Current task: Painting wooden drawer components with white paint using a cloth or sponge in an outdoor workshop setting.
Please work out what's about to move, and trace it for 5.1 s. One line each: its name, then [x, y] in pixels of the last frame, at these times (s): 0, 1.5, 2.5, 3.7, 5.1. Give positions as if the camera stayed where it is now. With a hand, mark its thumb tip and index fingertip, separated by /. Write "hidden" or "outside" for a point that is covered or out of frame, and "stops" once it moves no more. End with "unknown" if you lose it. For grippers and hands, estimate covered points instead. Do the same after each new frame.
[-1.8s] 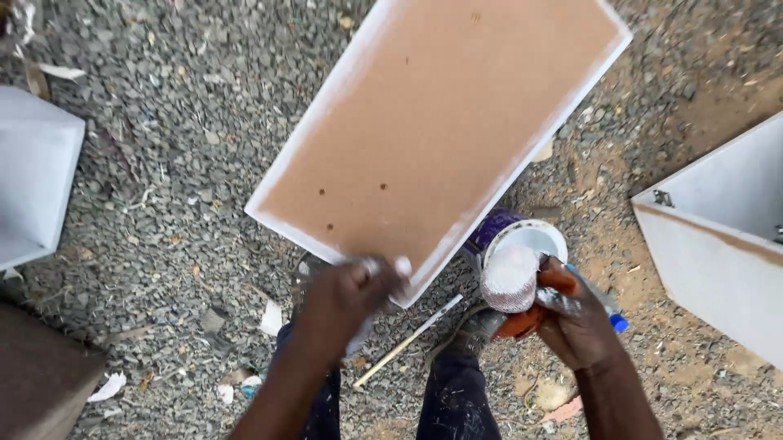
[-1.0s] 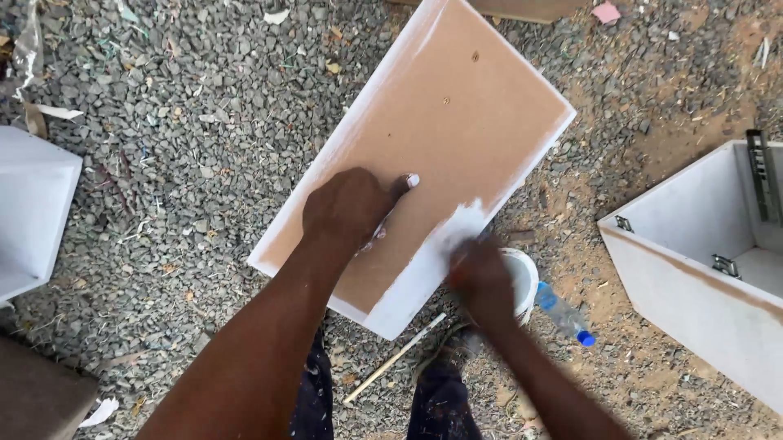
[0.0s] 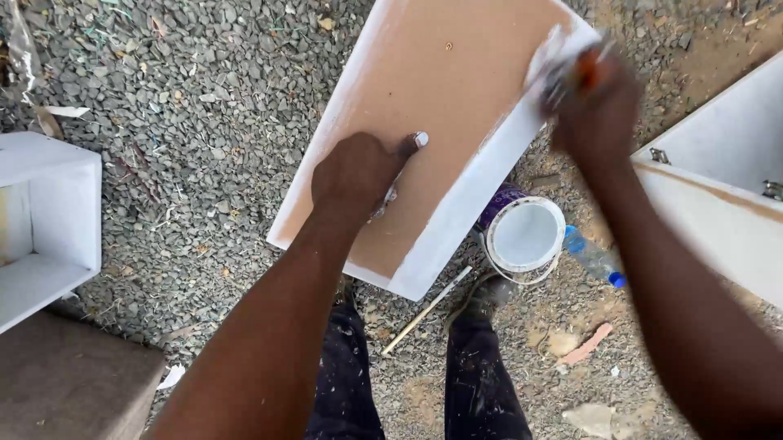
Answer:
paint-soaked orange cloth pad: [573, 70] [398, 252] [428, 310] [513, 256] [516, 233]
wooden drawer cabinet with screw holes: [431, 128] [434, 121] [420, 127] [379, 153] [379, 153]
left hand: [419, 137]/[388, 194] [418, 136]/[386, 192] [390, 128]/[376, 185] [493, 302]/[493, 297] [516, 250]/[514, 260]
right hand: [570, 71]/[569, 76] [405, 267]/[401, 262] [419, 314]/[434, 300] [519, 266]/[524, 247] [575, 125]/[568, 120]

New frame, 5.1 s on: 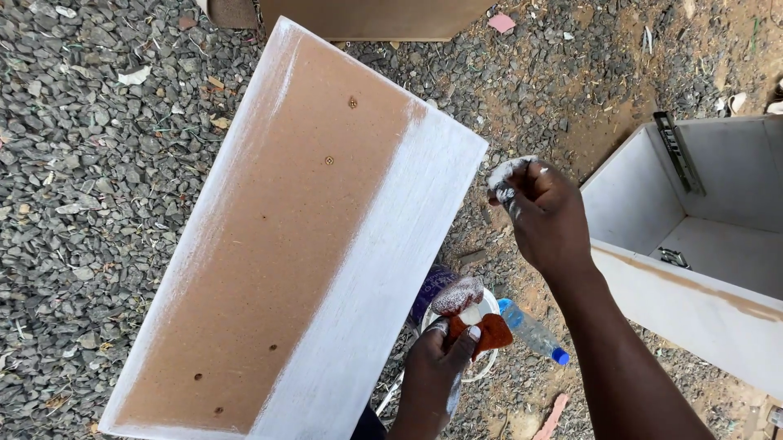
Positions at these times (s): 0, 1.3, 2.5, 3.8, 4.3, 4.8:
paint-soaked orange cloth pad: [467, 313] [472, 302] [474, 322] [470, 331] [505, 354] [308, 339]
wooden drawer cabinet with screw holes: [300, 244] [300, 244] [300, 244] [300, 244] [300, 244] [329, 233]
left hand: [471, 335]/[472, 346] [464, 387]/[460, 390] [450, 389]/[450, 391] outside outside [141, 269]/[141, 242]
right hand: [507, 191]/[498, 188] [471, 305]/[482, 292] [484, 313]/[475, 316] [469, 318]/[473, 323] [518, 346]/[498, 306] [304, 365]/[314, 319]

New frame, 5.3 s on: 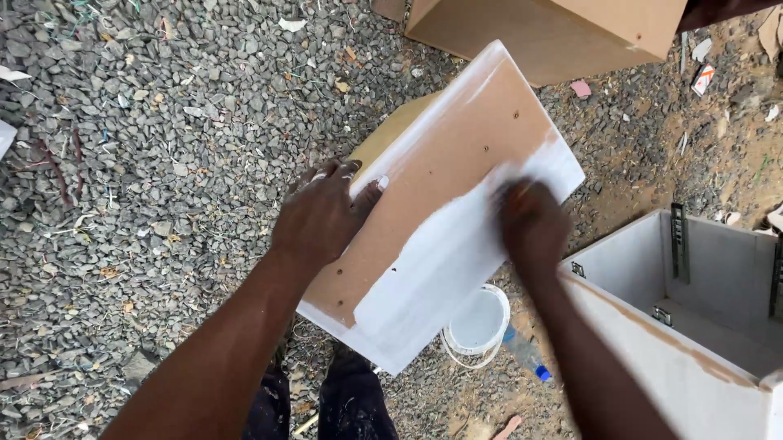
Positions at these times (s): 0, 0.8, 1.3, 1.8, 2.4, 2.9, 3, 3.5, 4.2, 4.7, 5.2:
paint-soaked orange cloth pad: [510, 189] [625, 87] [469, 193] [348, 296] [290, 375] [513, 335] [510, 314] [489, 290] [488, 287] [483, 322] [511, 315]
wooden drawer cabinet with screw holes: [438, 214] [442, 205] [446, 198] [447, 192] [455, 183] [384, 241] stops
left hand: [377, 173]/[354, 163] [382, 181]/[358, 166] [380, 182]/[357, 164] [377, 181]/[358, 166] [376, 170]/[346, 147] [469, 407]/[461, 381] [457, 401]/[450, 378] [458, 383]/[449, 369] [459, 375]/[453, 369] [450, 369]/[448, 362] [480, 411]/[488, 428]
right hand: [512, 187]/[514, 192] [624, 103]/[620, 100] [480, 203]/[484, 210] [356, 309]/[357, 288] [294, 391]/[296, 373] [513, 336]/[513, 332] [515, 317]/[512, 311] [492, 292]/[490, 287] [489, 292]/[486, 289] [486, 309]/[481, 312] [531, 307]/[517, 297]

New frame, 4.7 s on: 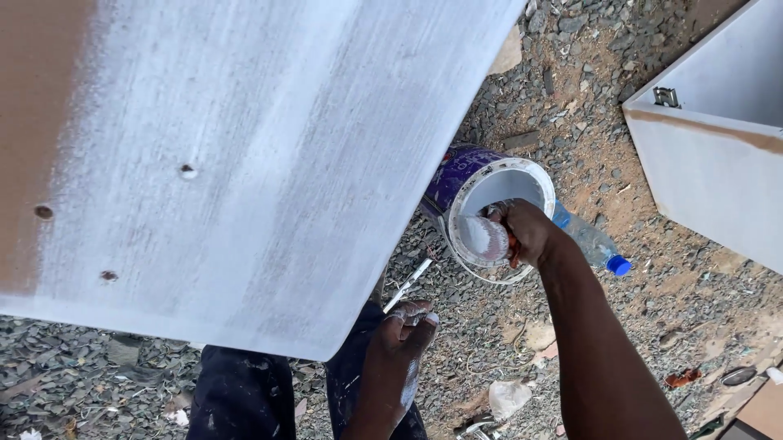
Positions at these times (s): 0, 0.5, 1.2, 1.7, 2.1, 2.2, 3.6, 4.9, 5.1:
paint-soaked orange cloth pad: [489, 237] [519, 229] outside outside outside hidden outside hidden outside
wooden drawer cabinet with screw holes: [226, 134] [226, 134] [293, 78] [256, 90] [285, 58] [295, 71] [380, 12] [404, 73] [331, 68]
left hand: [429, 323]/[431, 309] outside [60, 246]/[101, 228] [9, 251]/[52, 224] [48, 249]/[77, 225] [57, 254]/[85, 229] [58, 240]/[107, 256] [149, 267]/[171, 266] [11, 289]/[51, 292]
right hand: [493, 218]/[484, 224] [553, 212]/[528, 197] outside outside outside outside [4, 374]/outside unknown

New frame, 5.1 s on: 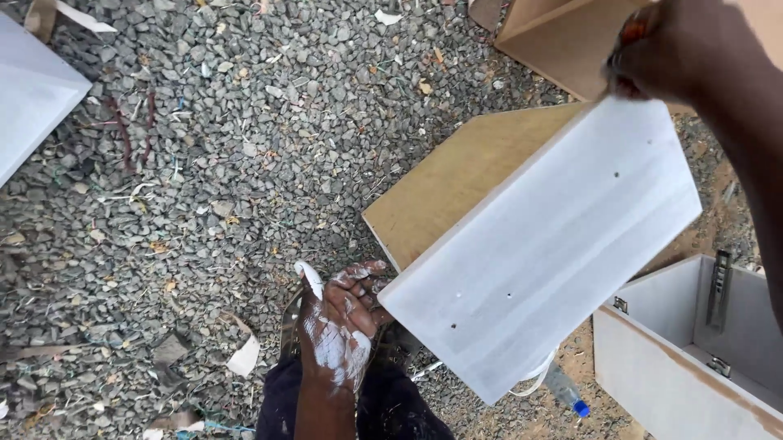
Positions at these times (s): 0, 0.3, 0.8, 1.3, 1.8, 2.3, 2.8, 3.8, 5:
paint-soaked orange cloth pad: [626, 49] [398, 266] [615, 369] [541, 339] [536, 324] [527, 338] [528, 345] [591, 366] [479, 376]
wooden drawer cabinet with screw holes: [538, 238] [547, 238] [539, 249] [539, 249] [539, 249] [539, 249] [507, 261] [534, 242] [544, 258]
left hand: [321, 294]/[346, 304] [315, 294]/[342, 293] [455, 411]/[486, 401] [524, 401]/[505, 402] [515, 400]/[503, 402] [503, 391]/[495, 394] [477, 379]/[483, 367] [358, 312]/[370, 320] [307, 328]/[364, 362]
right hand: [610, 78]/[628, 66] [412, 279]/[415, 270] [668, 381]/[631, 353] [548, 340]/[540, 342] [538, 325]/[534, 325] [547, 336]/[540, 333] [534, 336]/[528, 343] [577, 381]/[576, 360] [477, 362]/[475, 342]

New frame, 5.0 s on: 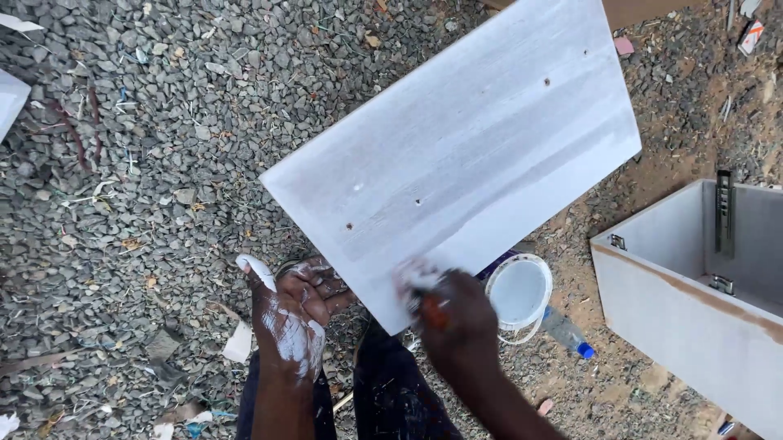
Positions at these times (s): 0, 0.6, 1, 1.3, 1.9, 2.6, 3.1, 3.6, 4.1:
paint-soaked orange cloth pad: [422, 291] [356, 297] [595, 118] [331, 314] [569, 337] [554, 278] [549, 272] [532, 287] [534, 268]
wooden drawer cabinet with screw holes: [462, 159] [457, 148] [457, 149] [447, 159] [418, 167] stops
left hand: [240, 270]/[302, 294] [245, 266]/[314, 270] [260, 264]/[303, 292] [308, 278]/[339, 291] [435, 341]/[445, 341] [500, 335]/[505, 339] [493, 328]/[494, 333] [500, 321]/[506, 329] [531, 332]/[531, 332]
right hand: [419, 279]/[413, 259] [374, 300]/[365, 291] [603, 115]/[595, 114] [326, 337]/[326, 310] [572, 356]/[570, 328] [556, 287]/[551, 284] [551, 278]/[547, 279] [543, 283]/[540, 282] [535, 272]/[533, 269]

